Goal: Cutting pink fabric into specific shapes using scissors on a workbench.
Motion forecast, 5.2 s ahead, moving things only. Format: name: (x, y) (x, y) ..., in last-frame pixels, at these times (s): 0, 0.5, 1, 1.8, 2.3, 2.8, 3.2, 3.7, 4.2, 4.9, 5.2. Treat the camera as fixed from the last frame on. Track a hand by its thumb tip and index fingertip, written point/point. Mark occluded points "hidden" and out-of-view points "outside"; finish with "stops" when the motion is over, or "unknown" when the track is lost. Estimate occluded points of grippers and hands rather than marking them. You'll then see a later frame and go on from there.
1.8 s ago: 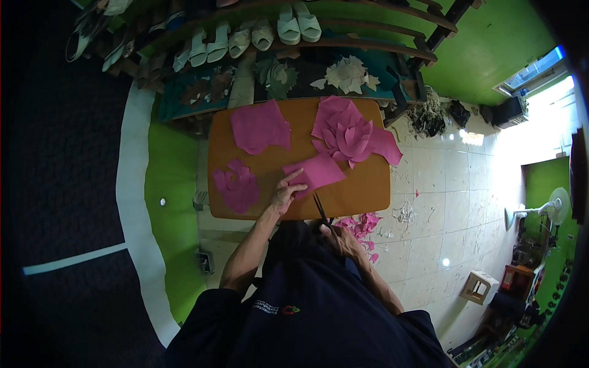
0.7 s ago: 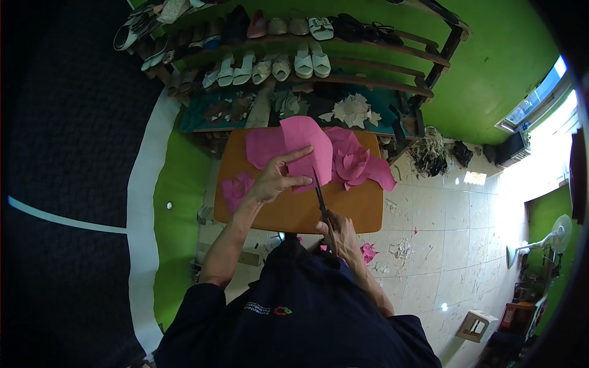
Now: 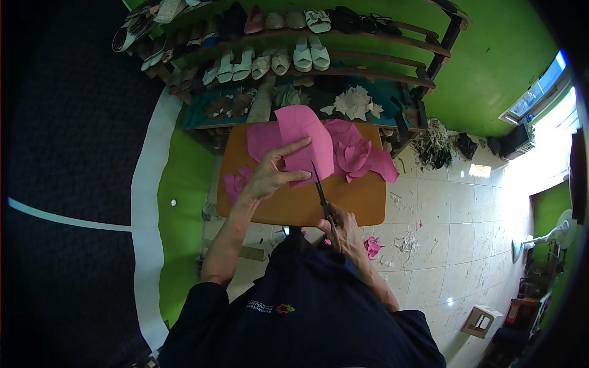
black metal scissors: (324, 201) (326, 202) (327, 201) (329, 205) (325, 204) (321, 201) (323, 201) (319, 197) (321, 192) (317, 182) (319, 179)
pink fabric sheet with traced outlines: (306, 143) (305, 139) (313, 148) (314, 157) (312, 169) (309, 176) (310, 175) (309, 175) (323, 176) (317, 171) (321, 170)
left hand: (309, 178)/(311, 140) (309, 172)/(310, 136) (315, 182)/(315, 142) (314, 183)/(314, 144) (308, 181)/(312, 151) (307, 190)/(312, 158) (309, 192)/(313, 158) (301, 182)/(313, 157) (308, 193)/(327, 165) (308, 184)/(321, 159) (311, 186)/(324, 157)
right hand: (312, 221)/(328, 223) (316, 223)/(332, 227) (314, 220)/(334, 225) (313, 217)/(334, 224) (316, 216)/(320, 220) (317, 217)/(316, 218) (318, 215)/(321, 221) (322, 219)/(327, 227) (326, 214)/(328, 224) (330, 206)/(330, 222) (331, 204)/(333, 222)

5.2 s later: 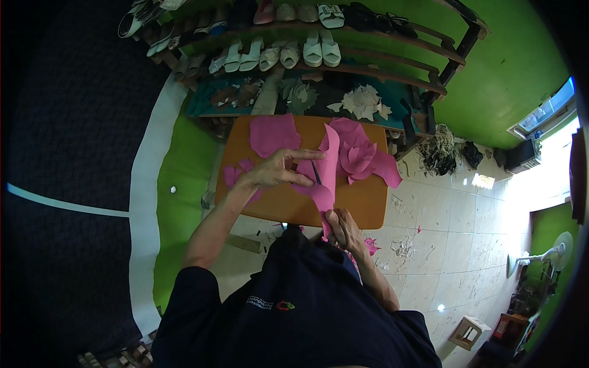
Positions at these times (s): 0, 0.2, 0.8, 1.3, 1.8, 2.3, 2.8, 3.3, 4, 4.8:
black metal scissors: (319, 181) (320, 179) (316, 174) (317, 190) (323, 186) (324, 194) stops
pink fabric sheet with traced outlines: (322, 172) (322, 169) (320, 162) (326, 160) (325, 150) stops
left hand: (310, 188)/(326, 159) (310, 185)/(324, 156) (305, 178)/(312, 151) (308, 185)/(324, 157) (312, 180)/(323, 149) stops
right hand: (329, 208)/(329, 226) (329, 205)/(331, 225) (326, 209)/(330, 223) (324, 212)/(327, 222) (324, 209)/(329, 217) (326, 217)/(327, 219) (324, 214)/(329, 217) (327, 215)/(331, 224) (326, 216)/(329, 221) (322, 221)/(330, 226)

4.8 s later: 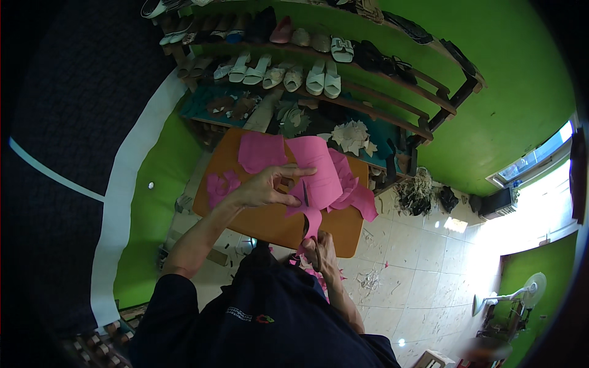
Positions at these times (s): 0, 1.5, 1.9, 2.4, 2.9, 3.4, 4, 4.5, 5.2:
black metal scissors: (306, 218) (308, 218) (310, 218) (311, 216) (330, 235) (322, 228) (306, 225) stops
pink fabric sheet with traced outlines: (315, 175) (305, 169) (307, 165) (300, 180) (281, 147) (299, 177) (289, 175) (303, 178) (316, 172)
left hand: (298, 209)/(318, 173) (296, 200)/(305, 169) (298, 202)/(305, 169) (258, 163)/(266, 139) (272, 159)/(273, 125) (277, 165)/(290, 150) (289, 191)/(295, 166) (292, 195)/(302, 170) (291, 190)/(282, 152)
right hand: (303, 241)/(307, 248) (304, 239)/(305, 244) (304, 239)/(307, 242) (297, 251)/(310, 235) (316, 247)/(333, 238) (303, 244)/(329, 237) (298, 242)/(302, 240) (304, 236)/(304, 240) (293, 236)/(311, 240)

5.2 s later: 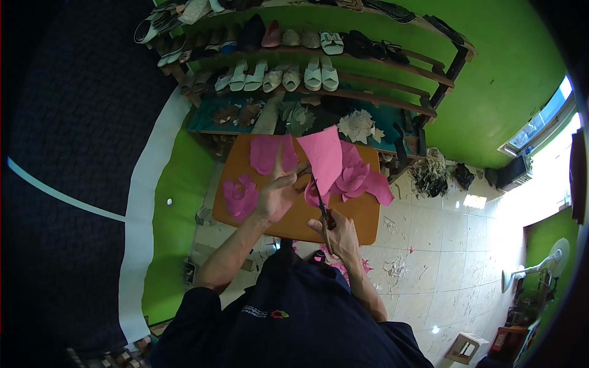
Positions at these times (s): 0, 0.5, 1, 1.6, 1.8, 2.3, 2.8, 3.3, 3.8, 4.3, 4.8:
pink fabric sheet with traced outlines: (322, 158) (299, 176) (306, 167) (307, 172) (307, 171) (307, 168) (310, 168) (311, 164) (307, 161) (307, 162) (312, 166)
left hand: (300, 176)/(289, 145) (292, 176)/(268, 148) (306, 190)/(304, 164) (308, 195)/(308, 167) (310, 195)/(308, 167) (311, 189)/(306, 165) (297, 186)/(305, 165) (305, 184)/(309, 160) (305, 181)/(303, 156) (309, 180)/(302, 156) (312, 187)/(306, 162)
right hand: (310, 223)/(328, 227) (305, 229)/(325, 233) (311, 218)/(316, 228) (312, 215)/(316, 229) (314, 215)/(318, 231) (315, 215)/(321, 231) (317, 225)/(327, 232) (321, 220)/(329, 233) (323, 214)/(327, 231) (318, 214)/(328, 230) (316, 212)/(326, 227)

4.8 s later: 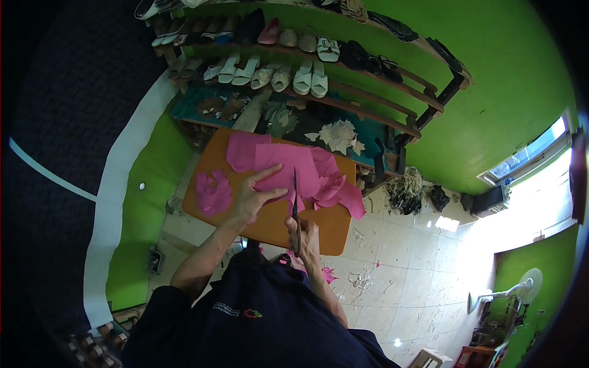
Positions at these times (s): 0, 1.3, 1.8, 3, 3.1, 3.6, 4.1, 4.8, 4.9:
pink fabric sheet with traced outlines: (286, 171) (281, 180) (281, 185) (280, 178) (280, 179) (281, 174) stops
left hand: (284, 192)/(281, 166) (271, 201)/(277, 167) (274, 208)/(281, 176) (278, 186)/(274, 173) (279, 186)/(274, 172) (277, 181)/(273, 167) (277, 183)/(272, 168) (271, 182)/(271, 163) (272, 185)/(272, 165)
right hand: (285, 218)/(294, 234) (304, 218)/(291, 234) (308, 206)/(292, 227) (286, 218)/(287, 234) (286, 217)/(287, 234) (283, 214)/(290, 235) (281, 216)/(292, 237) (286, 226)/(285, 241) (285, 222)/(286, 238)

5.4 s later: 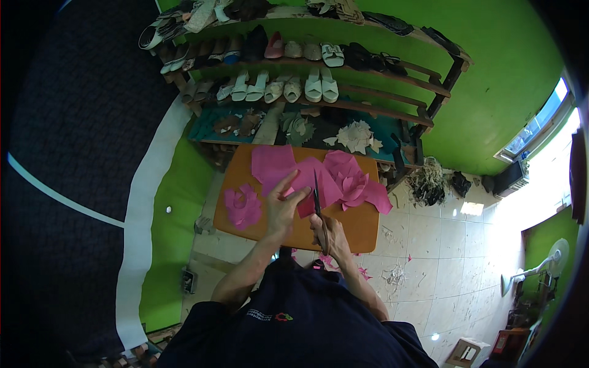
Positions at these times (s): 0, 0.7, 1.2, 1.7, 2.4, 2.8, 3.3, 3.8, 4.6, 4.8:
pink fabric sheet with traced outlines: (312, 183) (308, 182) (309, 183) (310, 188) (297, 192) (299, 182) (300, 183) (299, 180) (304, 183) (306, 181)
right hand: (311, 216)/(317, 231) (310, 216)/(323, 231) (310, 218)/(323, 233) (314, 217)/(325, 233) (318, 218)/(322, 234) (314, 222)/(321, 235) (313, 223)/(323, 239) (316, 223)/(324, 239) (324, 213)/(326, 232) (325, 212)/(327, 231)

